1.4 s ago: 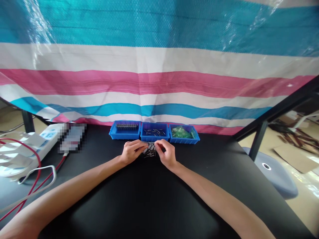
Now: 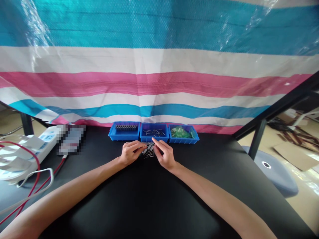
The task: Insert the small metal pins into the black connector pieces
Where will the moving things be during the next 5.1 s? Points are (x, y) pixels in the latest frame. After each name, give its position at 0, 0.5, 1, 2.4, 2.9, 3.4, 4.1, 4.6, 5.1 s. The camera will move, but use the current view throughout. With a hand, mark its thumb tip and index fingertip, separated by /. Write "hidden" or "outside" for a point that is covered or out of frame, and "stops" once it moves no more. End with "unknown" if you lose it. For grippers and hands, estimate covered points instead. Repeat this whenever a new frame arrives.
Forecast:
right hand: (155, 147)/(151, 137) (153, 148)/(150, 137) (153, 148)/(149, 137) (153, 148)/(149, 136) (153, 148)/(148, 137) (153, 148)/(148, 137) (153, 148)/(148, 137) (152, 146)/(150, 145) (151, 148)/(151, 152)

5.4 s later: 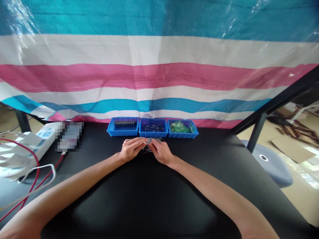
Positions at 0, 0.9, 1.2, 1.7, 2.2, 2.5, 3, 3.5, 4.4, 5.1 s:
left hand: (145, 144)/(149, 141) (140, 140)/(145, 137) (142, 141)/(147, 136) (145, 142)/(145, 137) (143, 140)/(144, 137) (143, 140)/(143, 137) (142, 141)/(143, 138) (143, 141)/(143, 137) (144, 141)/(146, 138) (147, 144)/(149, 141)
right hand: (149, 144)/(151, 148) (149, 144)/(152, 149) (149, 144)/(151, 149) (149, 144)/(147, 142) (151, 144)/(149, 144) (151, 143)/(149, 143) (152, 143)/(149, 143) (151, 143)/(148, 142) (154, 142)/(150, 140) (153, 143)/(151, 144)

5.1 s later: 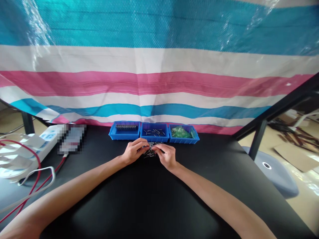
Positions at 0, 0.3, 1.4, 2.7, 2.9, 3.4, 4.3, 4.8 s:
small black connector piece: (150, 146) (147, 145) (144, 141) (144, 143) (144, 142) (144, 143) (146, 142) (148, 145)
small metal pin: hidden hidden hidden hidden hidden (146, 155) (152, 145) (151, 145)
left hand: (148, 148)/(150, 146) (146, 147)/(147, 146) (142, 143)/(145, 141) (143, 144)/(144, 143) (143, 144)/(144, 143) (143, 144)/(145, 143) (145, 145)/(147, 140) (146, 146)/(147, 144)
right hand: (154, 148)/(152, 149) (154, 147)/(152, 150) (155, 143)/(153, 143) (149, 157)/(149, 157) (149, 157)/(149, 158) (148, 157)/(148, 158) (154, 147)/(152, 144) (152, 147)/(150, 145)

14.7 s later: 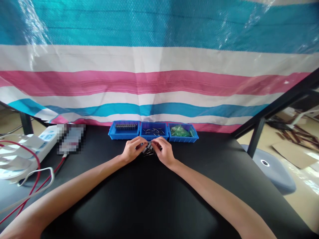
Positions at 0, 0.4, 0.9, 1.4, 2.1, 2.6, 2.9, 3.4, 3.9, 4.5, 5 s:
left hand: (147, 145)/(148, 143) (146, 145)/(148, 143) (143, 144)/(145, 143) (142, 143)/(145, 140) (146, 144)/(146, 141) (147, 145)/(147, 141) (146, 143)/(146, 140) (140, 142)/(145, 140) (143, 143)/(147, 140) (144, 144)/(146, 139) (145, 144)/(145, 138)
right hand: (153, 143)/(151, 142) (152, 144)/(152, 144) (151, 145)/(150, 145) (152, 144)/(151, 145) (152, 146)/(149, 144) (151, 147)/(148, 146) (154, 145)/(151, 144) (152, 146)/(150, 146) (152, 145)/(150, 145) (150, 149)/(148, 147) (151, 147)/(151, 150)

